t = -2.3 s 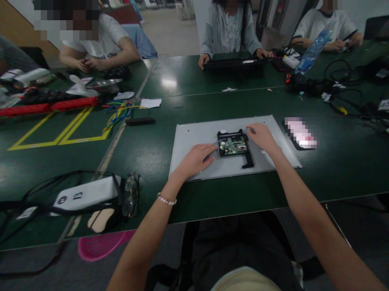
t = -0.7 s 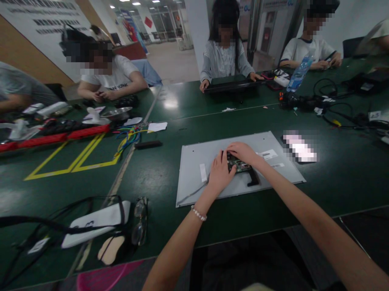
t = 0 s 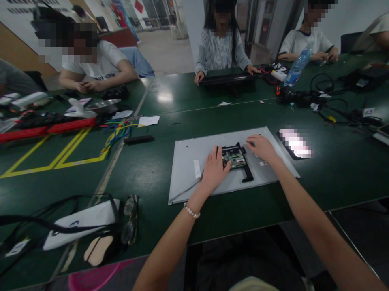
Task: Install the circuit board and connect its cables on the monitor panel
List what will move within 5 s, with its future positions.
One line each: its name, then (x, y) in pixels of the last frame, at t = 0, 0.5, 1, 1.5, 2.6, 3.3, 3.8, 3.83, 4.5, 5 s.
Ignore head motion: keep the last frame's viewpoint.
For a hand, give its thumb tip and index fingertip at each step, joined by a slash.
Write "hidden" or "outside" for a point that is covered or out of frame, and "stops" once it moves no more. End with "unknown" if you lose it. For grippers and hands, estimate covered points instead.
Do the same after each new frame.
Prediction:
small white tape piece: hidden (249, 145) (248, 142) (249, 143) (249, 144) hidden hidden hidden hidden (233, 146)
left hand: (230, 162)/(222, 147) (230, 162)/(222, 148) (230, 162)/(222, 147) (230, 162)/(223, 148) (231, 161)/(223, 148) (230, 162)/(223, 148) (231, 162)/(223, 149) (231, 162)/(223, 149) (232, 163)/(232, 150) (241, 171)/(244, 161)
right hand: (248, 144)/(245, 143) (248, 144)/(246, 142) (252, 141)/(249, 142) (248, 144)/(247, 142) (251, 143)/(247, 143) (235, 145)/(231, 145) (236, 147)/(231, 148) (236, 147)/(231, 148) (238, 148)/(231, 148) (247, 145)/(241, 141)

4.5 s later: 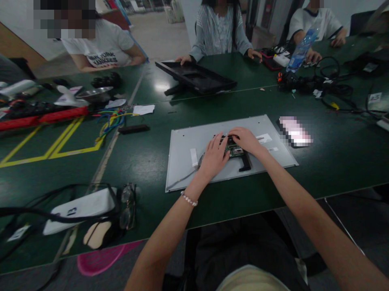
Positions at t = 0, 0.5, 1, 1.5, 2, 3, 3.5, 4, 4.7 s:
white tape piece: (260, 140) hidden hidden hidden hidden (254, 141) (248, 144) (245, 144) (244, 144)
left hand: (228, 152)/(228, 139) (237, 160)/(240, 149) (236, 160)/(240, 150) (235, 160)/(241, 150) (235, 160)/(240, 150) (235, 160)/(240, 149) (236, 160)/(241, 149) (237, 159)/(241, 148) (238, 160)/(246, 146)
right hand: (234, 137)/(227, 137) (243, 134)/(237, 129) (251, 144)/(247, 142) (251, 143)/(248, 142) (257, 150)/(251, 148) (258, 149)/(253, 149) (249, 143)/(249, 143) (245, 141)/(246, 142) (245, 144)/(244, 143)

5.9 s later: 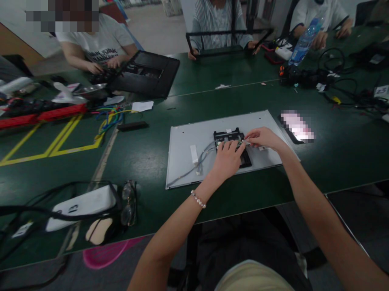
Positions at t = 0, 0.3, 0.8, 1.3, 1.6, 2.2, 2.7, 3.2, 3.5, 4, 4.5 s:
left hand: (238, 156)/(245, 143) (238, 156)/(244, 144) (238, 155)/(246, 146) (238, 155)/(246, 146) (238, 156)/(246, 146) (238, 156)/(245, 146) (235, 156)/(244, 141) (193, 153)/(192, 143) (193, 153)/(193, 144) (193, 154)/(193, 147) (193, 151)/(193, 150)
right hand: (247, 141)/(245, 140) (246, 142)/(246, 142) (247, 143)/(245, 143) (245, 144)/(245, 143) (247, 143)/(245, 142) (246, 141)/(244, 141) (244, 138)/(240, 139) (243, 137)/(240, 139) (244, 137)/(240, 138) (243, 137)/(240, 137) (240, 137)/(236, 137)

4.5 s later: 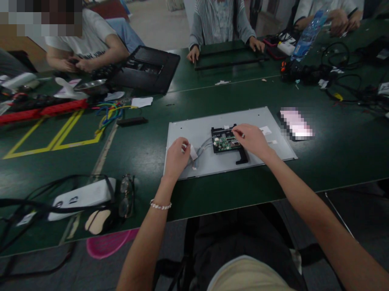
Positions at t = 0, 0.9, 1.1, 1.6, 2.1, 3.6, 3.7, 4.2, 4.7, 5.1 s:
white tape strip: (193, 152) (199, 155) (198, 155) (198, 155) (199, 156) (201, 158) stops
left hand: (189, 147)/(189, 145) (195, 148)/(195, 147) (195, 147)/(194, 146) (195, 148)/(195, 147) (193, 150)/(194, 142) (199, 152)/(202, 151) stops
right hand: (236, 133)/(232, 134) (211, 172)/(201, 165) (212, 171)/(201, 165) (212, 172)/(199, 166) (211, 173)/(202, 169) (212, 173)/(203, 170) stops

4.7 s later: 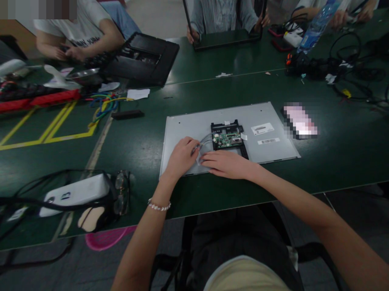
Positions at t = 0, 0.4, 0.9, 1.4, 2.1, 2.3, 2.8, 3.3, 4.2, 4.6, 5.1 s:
left hand: (197, 149)/(201, 146) (197, 149)/(201, 146) (197, 149)/(202, 146) (197, 149)/(201, 146) (197, 149)/(202, 147) (197, 149)/(202, 146) (198, 149)/(202, 146) (198, 149)/(201, 146) (206, 154)/(203, 147) (204, 153)/(203, 146) (196, 146)/(198, 146)
right hand: (211, 171)/(201, 168) (211, 170)/(203, 168) (212, 169)/(204, 167) (212, 169)/(205, 167) (213, 168)/(205, 167) (212, 168)/(205, 167) (213, 166)/(206, 165) (213, 165)/(207, 164) (218, 153)/(210, 149) stops

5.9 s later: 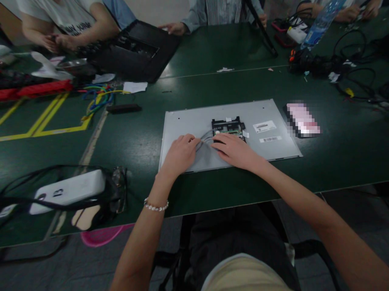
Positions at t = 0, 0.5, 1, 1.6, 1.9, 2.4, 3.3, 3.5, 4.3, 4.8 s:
right hand: (219, 151)/(210, 147) (219, 150)/(209, 146) (223, 145)/(213, 142) (225, 142)/(216, 136) (230, 137)/(226, 131) (240, 132)/(235, 128) (245, 131)/(238, 129) (248, 136)/(242, 129) (253, 133)/(248, 131) (252, 133)/(248, 130)

